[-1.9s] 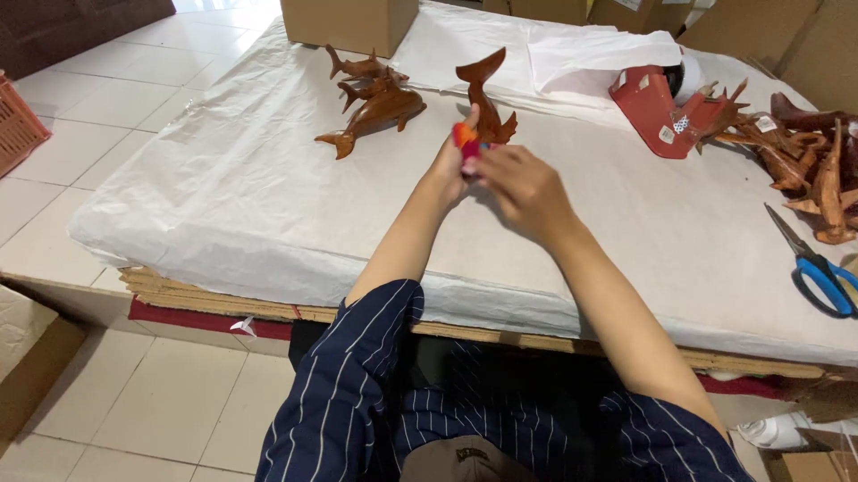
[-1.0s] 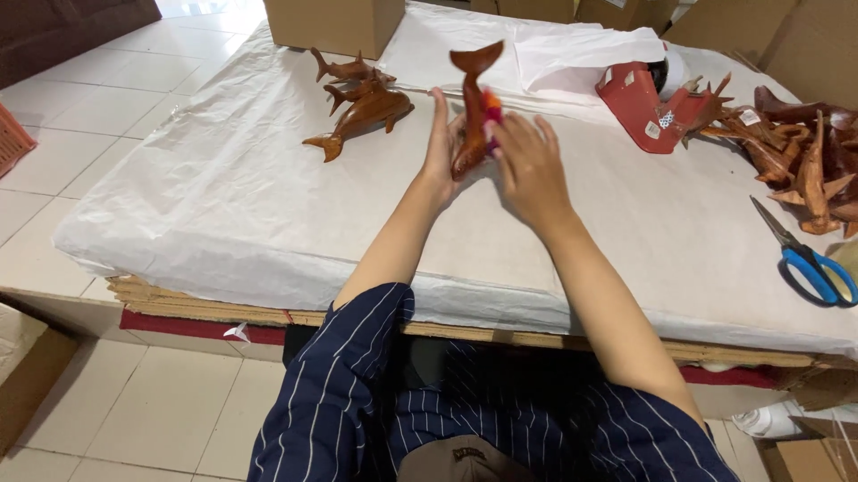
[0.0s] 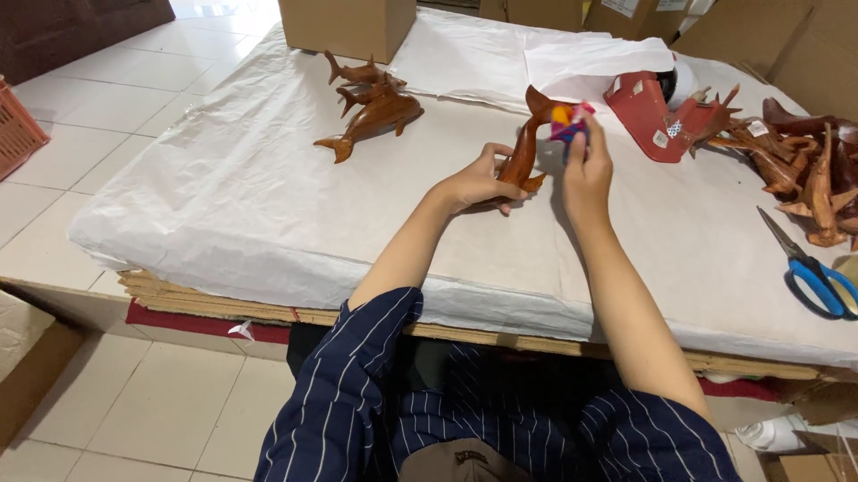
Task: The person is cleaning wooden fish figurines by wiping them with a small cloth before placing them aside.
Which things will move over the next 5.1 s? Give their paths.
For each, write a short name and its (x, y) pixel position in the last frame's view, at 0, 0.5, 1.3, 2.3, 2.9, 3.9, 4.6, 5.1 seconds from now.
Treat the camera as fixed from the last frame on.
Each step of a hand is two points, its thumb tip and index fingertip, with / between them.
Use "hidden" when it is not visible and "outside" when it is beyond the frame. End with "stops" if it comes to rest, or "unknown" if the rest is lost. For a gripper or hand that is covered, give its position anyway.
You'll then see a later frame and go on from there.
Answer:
carved wooden whale figurine: (523, 153) (515, 122) (537, 158) (534, 160) (531, 159) (538, 163) stops
small multicolored cloth: (570, 120) (493, 144) (610, 119) (585, 136) (577, 124) (593, 144) (599, 159) (599, 165)
left hand: (528, 197)/(514, 156) (518, 179)/(510, 157) (527, 181)/(525, 159) (527, 184)/(526, 158) (527, 185)/(526, 158) (528, 192)/(534, 158) (531, 193)/(537, 162) (533, 196)/(540, 164)
right hand: (576, 135)/(575, 116) (505, 161)/(491, 144) (607, 132)/(619, 117) (581, 141)/(593, 131) (576, 144)/(579, 131) (596, 136)/(593, 142) (604, 134)/(593, 158) (617, 131)/(600, 163)

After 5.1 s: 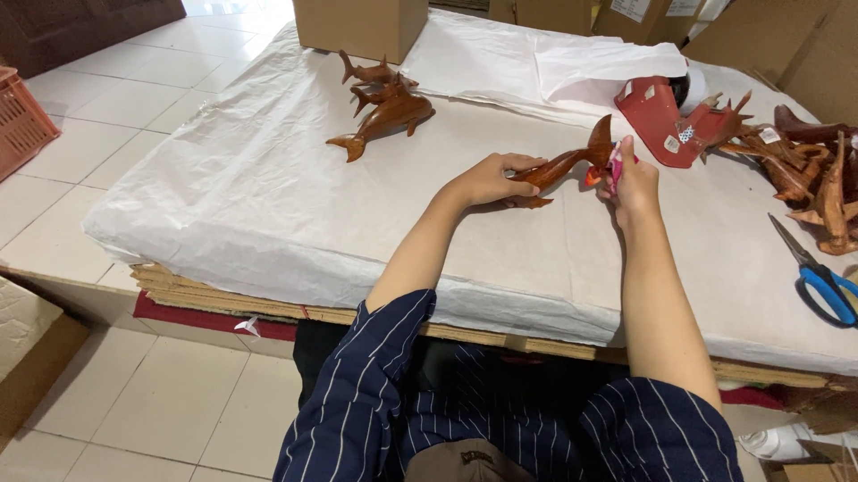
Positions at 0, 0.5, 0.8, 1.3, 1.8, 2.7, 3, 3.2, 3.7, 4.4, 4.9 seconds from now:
carved wooden whale figurine: (554, 169) (552, 163) (549, 161) (546, 164) (554, 166) (551, 164) (547, 162) (545, 159) (547, 165) (542, 143) (542, 144)
small multicolored cloth: (610, 167) (609, 163) (642, 141) (600, 139) (626, 152) (612, 146) (612, 149) (622, 145) (622, 140) (607, 149) (603, 149)
left hand: (544, 197)/(551, 166) (541, 188)/(544, 160) (539, 185)/(541, 158) (541, 189)/(542, 163) (546, 195)/(551, 163) (526, 191)/(548, 150) (526, 185)/(525, 128) (525, 181)/(513, 150) (518, 185)/(512, 154) (513, 153)/(515, 114) (522, 153)/(523, 120)
right hand: (628, 134)/(610, 166) (630, 136)/(611, 159) (638, 137)/(636, 135) (595, 148)/(606, 133) (636, 145)/(619, 158) (604, 140)/(606, 147) (598, 143)/(609, 140) (626, 139)/(621, 147) (615, 139)/(618, 130) (599, 153)/(601, 141) (613, 132)/(602, 135)

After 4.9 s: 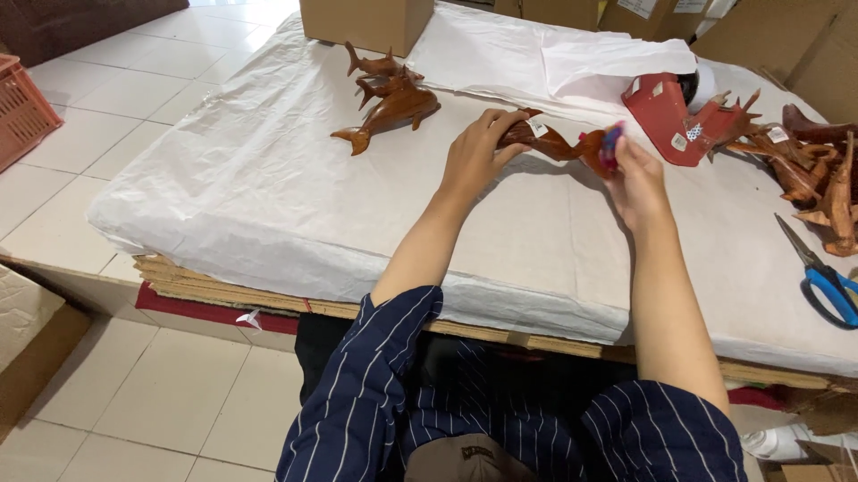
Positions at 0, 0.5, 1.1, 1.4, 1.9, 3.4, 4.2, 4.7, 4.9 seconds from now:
carved wooden whale figurine: (548, 141) (554, 155) (554, 148) (567, 176) (548, 159) (556, 160) (568, 167) (565, 152) (567, 151)
small multicolored cloth: (610, 147) (617, 152) (601, 162) (624, 153) (584, 161) (638, 143) (627, 158) (641, 152) (613, 163)
left hand: (528, 149)/(529, 117) (540, 172)/(547, 131) (537, 167)/(544, 126) (550, 190)/(560, 151) (535, 173)/(537, 135) (534, 173)/(547, 135) (540, 175)/(562, 141) (542, 165)/(554, 127) (544, 163)/(550, 124)
right hand: (620, 130)/(609, 132) (624, 138)/(631, 142) (608, 153)/(614, 149) (636, 141)/(640, 141) (581, 161)/(585, 146) (631, 141)/(636, 130) (625, 141)/(626, 146) (662, 150)/(642, 155) (656, 131)/(621, 142)

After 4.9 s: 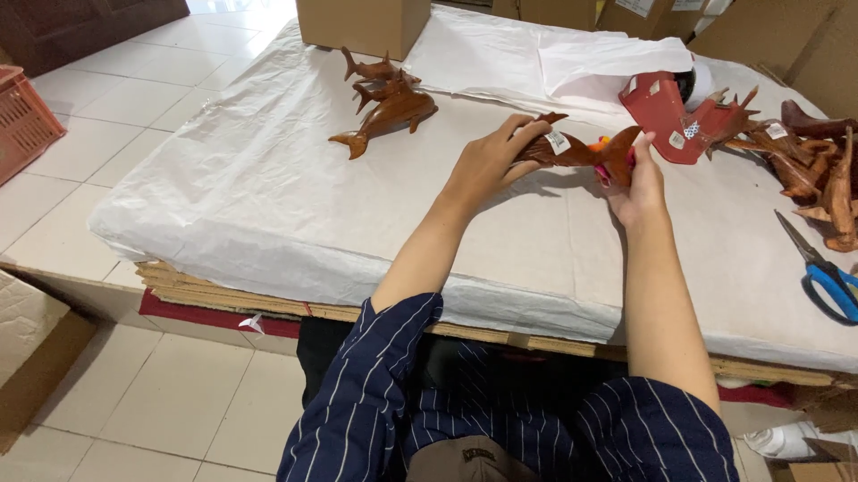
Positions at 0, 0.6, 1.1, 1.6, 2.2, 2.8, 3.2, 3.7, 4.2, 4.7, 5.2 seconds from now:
carved wooden whale figurine: (564, 150) (556, 145) (548, 143) (536, 146) (533, 157) (535, 159) (532, 157) (548, 158) (552, 158) (548, 151) (547, 152)
small multicolored cloth: (611, 161) (588, 168) (588, 145) (638, 150) (571, 180) (584, 159) (566, 174) (593, 164) (634, 156) (590, 145) (573, 170)
left hand: (542, 162)/(547, 123) (528, 152)/(539, 116) (518, 151)/(530, 114) (509, 153)/(520, 118) (518, 160)/(516, 133) (519, 162)/(518, 136) (519, 163)/(519, 136) (528, 168)/(535, 137) (527, 169)/(538, 120) (530, 160)/(532, 129) (535, 161)/(535, 130)
right hand: (653, 128)/(619, 140) (592, 146)/(591, 143) (600, 138)/(593, 140) (649, 128)/(648, 128) (579, 165)/(570, 155) (582, 162)/(600, 141) (559, 181)/(551, 155) (589, 159)/(582, 148) (612, 149)/(620, 140) (590, 141)/(586, 121) (571, 175)/(565, 147)

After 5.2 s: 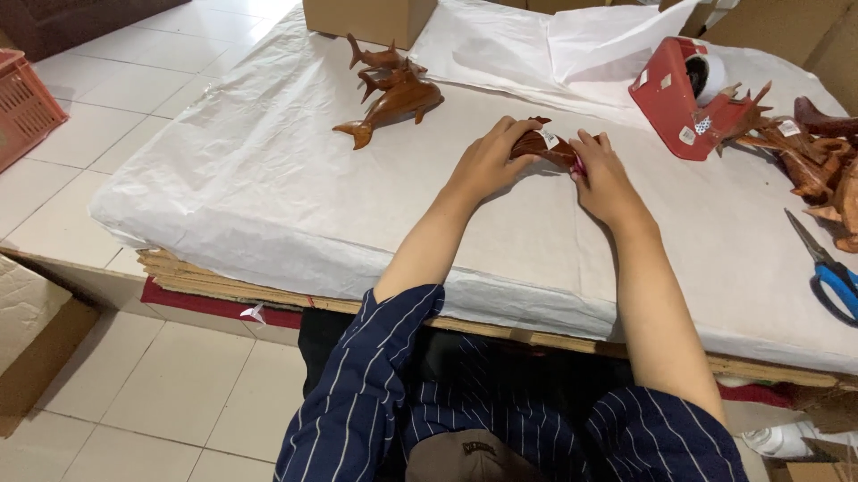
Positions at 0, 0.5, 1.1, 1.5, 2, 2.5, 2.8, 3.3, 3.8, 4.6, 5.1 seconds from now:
carved wooden whale figurine: (551, 147) (558, 140) (536, 145) (526, 148) (544, 148) (533, 158) (538, 158) (535, 158) (546, 146) (543, 154) (531, 153)
small multicolored cloth: (578, 166) (588, 135) (554, 133) (537, 138) (567, 140) (551, 150) (563, 152) (554, 151) (578, 148) (573, 145) (552, 145)
left hand: (539, 157)/(540, 125) (551, 162)/(544, 110) (540, 168)/(540, 120) (534, 166)/(534, 119) (535, 176)/(540, 128) (523, 180)/(539, 134) (521, 183)/(540, 138) (524, 183)/(544, 136) (531, 170)/(536, 127) (537, 153)/(517, 144) (541, 160)/(521, 152)
right hand: (575, 171)/(570, 142) (590, 150)/(583, 115) (549, 161)/(539, 130) (543, 155)/(538, 137) (565, 148)/(564, 133) (551, 155)/(549, 141) (560, 150)/(562, 142) (556, 162)/(556, 141) (575, 162)/(578, 137) (574, 160)/(582, 124) (551, 164)/(549, 149)

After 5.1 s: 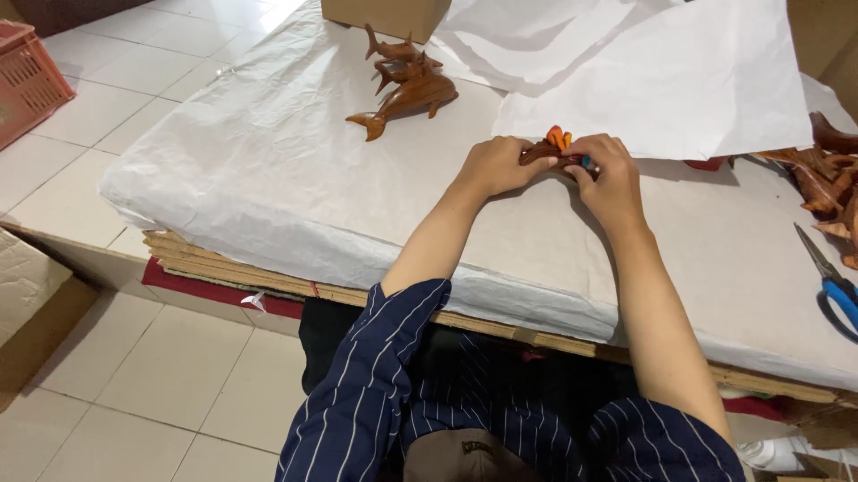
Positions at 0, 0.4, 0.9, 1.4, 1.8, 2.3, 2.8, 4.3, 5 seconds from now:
carved wooden whale figurine: (547, 154) (555, 155) (552, 150) (547, 148) (562, 152) (535, 151) (541, 150) (559, 137) (560, 154)
small multicolored cloth: (568, 147) (593, 157) (582, 145) (570, 148) (609, 143) (550, 160) (564, 152) (596, 159) (585, 164)
left hand: (557, 162)/(537, 153) (552, 157)/(533, 158) (541, 143)/(520, 166) (545, 152)/(521, 172) (553, 156)/(531, 142) (547, 159)/(539, 138) (548, 172)/(540, 138) (537, 150)/(536, 114) (555, 163)/(569, 137)
right hand: (566, 167)/(566, 151) (572, 166)/(592, 152) (578, 162)/(591, 149) (577, 164)/(572, 152) (627, 152)/(619, 132) (551, 175)/(548, 155) (571, 168)/(561, 146) (592, 158)/(593, 141) (579, 154)/(583, 135)

